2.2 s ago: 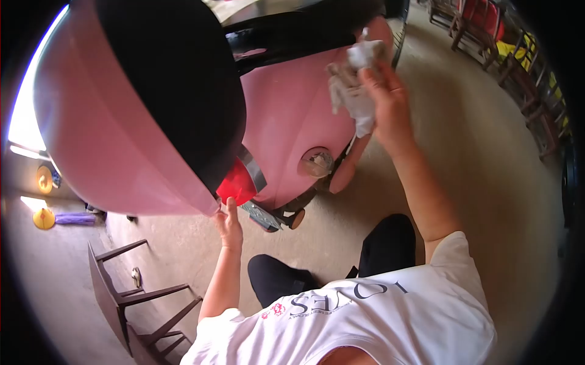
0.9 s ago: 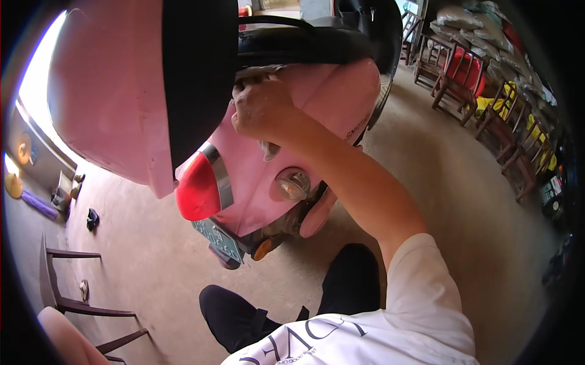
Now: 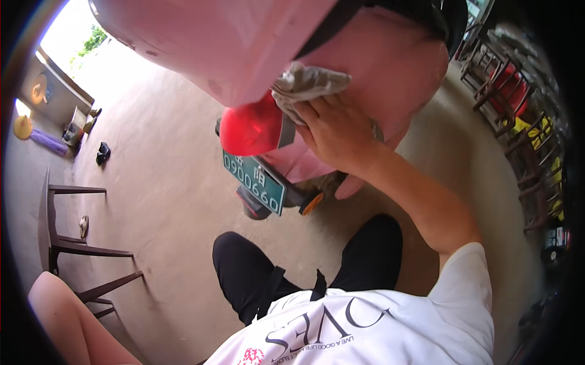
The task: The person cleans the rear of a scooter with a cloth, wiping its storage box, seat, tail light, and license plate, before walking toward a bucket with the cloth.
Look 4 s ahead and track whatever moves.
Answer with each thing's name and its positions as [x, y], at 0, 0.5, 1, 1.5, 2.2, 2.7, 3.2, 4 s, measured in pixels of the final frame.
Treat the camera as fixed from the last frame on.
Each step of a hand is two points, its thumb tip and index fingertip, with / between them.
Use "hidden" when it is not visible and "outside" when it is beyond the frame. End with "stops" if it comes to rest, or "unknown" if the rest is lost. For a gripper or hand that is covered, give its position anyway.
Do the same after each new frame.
grayish-white cleaning cloth: [303, 85] [290, 124] [284, 119] [275, 119] [338, 105] [311, 124] [328, 123] [252, 121]
right hand: [302, 123]/[291, 96] [255, 91]/[248, 72] [282, 129]/[278, 94] [241, 101]/[243, 85] [332, 108]/[337, 80] [310, 158]/[309, 133] [320, 108]/[323, 84] [224, 107]/[228, 94]

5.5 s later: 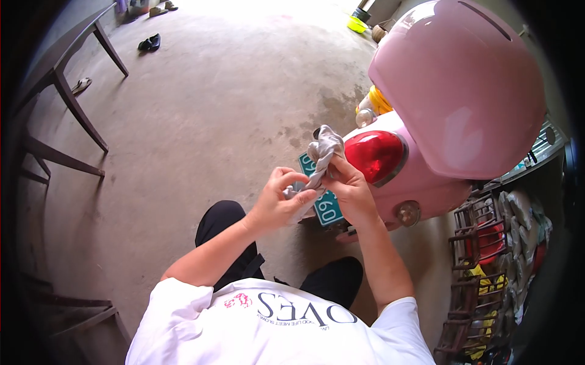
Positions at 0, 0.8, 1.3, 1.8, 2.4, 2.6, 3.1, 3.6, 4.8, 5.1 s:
grayish-white cleaning cloth: [321, 160] [286, 203] [311, 175] [332, 149] [332, 157] [328, 156] [354, 135] [394, 132] [382, 135] [372, 133]
left hand: [312, 192]/[307, 178] [273, 188]/[263, 174] [305, 168]/[315, 157] [343, 151]/[349, 149] [340, 152]/[345, 146] [341, 144]/[345, 142] [364, 133]/[373, 135] [405, 121]/[415, 116] [392, 132]/[401, 139] [382, 129]/[386, 134]
right hand: [326, 176]/[321, 149] [306, 207]/[304, 196] [410, 205]/[410, 195] [439, 162]/[448, 156] [432, 156]/[439, 152] [434, 155]/[440, 150] [435, 155]/[439, 154] [434, 152]/[442, 153] stops

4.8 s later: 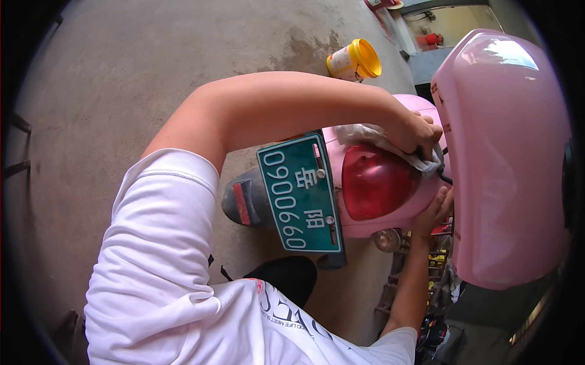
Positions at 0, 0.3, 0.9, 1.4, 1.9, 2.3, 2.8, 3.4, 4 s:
grayish-white cleaning cloth: [388, 144] [377, 137] [403, 120] [414, 153] [404, 135] [341, 126] [327, 109] [303, 125] [290, 131]
left hand: [405, 148]/[413, 160] [394, 139]/[395, 145] [423, 115]/[430, 104] [429, 159]/[442, 144] [427, 141]/[435, 133] [359, 125]/[374, 123] [323, 105]/[329, 111] [299, 86]/[318, 119] [290, 111]/[316, 111]

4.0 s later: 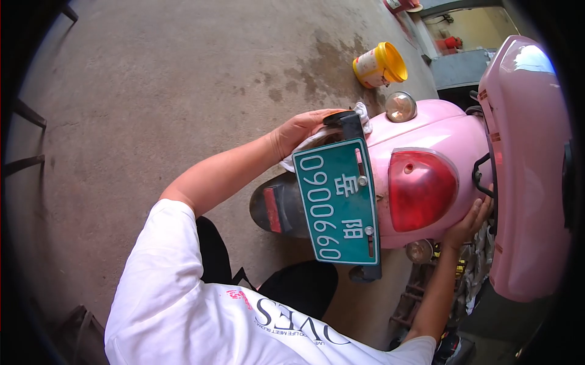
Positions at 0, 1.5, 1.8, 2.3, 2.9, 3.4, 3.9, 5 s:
grayish-white cleaning cloth: [327, 133] [285, 169] [274, 184] [274, 201] [282, 220] [276, 211] [277, 213] [279, 227]
left hand: [328, 112]/[354, 113] [296, 173]/[311, 176] [288, 189]/[307, 184] [276, 222]/[294, 200] [286, 245]/[298, 224] [288, 208]/[287, 189] [287, 225]/[281, 204] [287, 252]/[309, 231]
right hand: [481, 199]/[488, 188] [482, 200]/[490, 184] [481, 199]/[491, 184] [477, 198]/[480, 188] [465, 196]/[472, 186] [463, 192]/[472, 185] [467, 195]/[475, 188] [477, 201]/[485, 189]

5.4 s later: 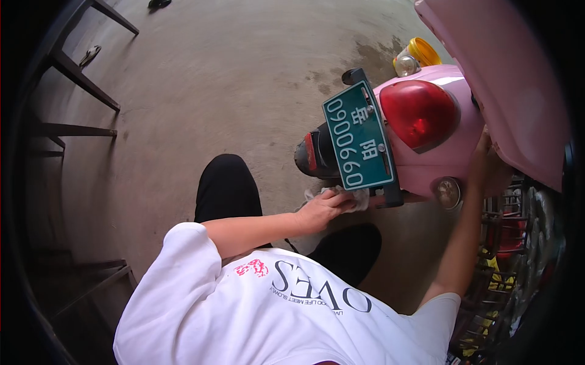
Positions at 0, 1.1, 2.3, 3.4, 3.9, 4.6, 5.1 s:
grayish-white cleaning cloth: [345, 197] [437, 227] [374, 196] [358, 199] [372, 154] [368, 145] [366, 150]
left hand: [327, 211]/[352, 204] [350, 185]/[352, 188] [351, 171]/[360, 168] [315, 166]/[340, 158] [376, 106]/[383, 103] [377, 88]/[381, 79] [383, 123]/[388, 110]
right hand: [485, 130]/[496, 126] [427, 229]/[449, 218] [419, 204]/[415, 197] [415, 221]/[404, 204] [397, 180]/[401, 167] [378, 163]/[391, 140] [376, 164]/[390, 140]

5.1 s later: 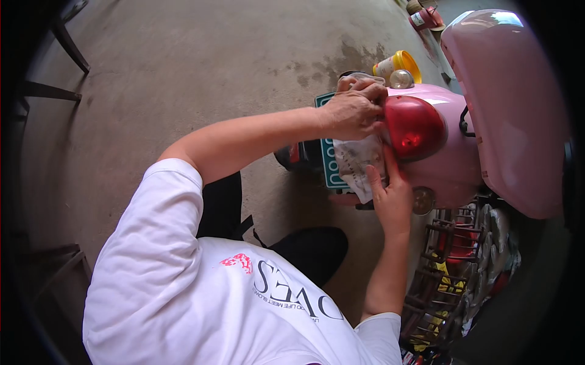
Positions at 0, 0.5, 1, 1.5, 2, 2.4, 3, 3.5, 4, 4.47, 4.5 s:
grayish-white cleaning cloth: [359, 152] [370, 155] [373, 160] [375, 158] [372, 154] [375, 169] [367, 149] [368, 152] [360, 130] [365, 125] [366, 126]
left hand: [380, 130]/[385, 118] [387, 156]/[381, 116] [388, 144]/[396, 123] [386, 146]/[393, 134] [382, 140]/[389, 128] [385, 157]/[392, 148] [378, 127]/[384, 122] [385, 154]/[388, 146] [376, 111]/[376, 110] [384, 154]/[387, 148] [384, 160]/[387, 154]
right hand: [369, 167]/[384, 147] [400, 181]/[407, 166] [460, 140]/[472, 133] [460, 137]/[472, 133] [456, 138]/[467, 134] [452, 137]/[467, 132] [459, 135]/[468, 128] [463, 133]/[474, 129] [463, 134]/[482, 133] stops

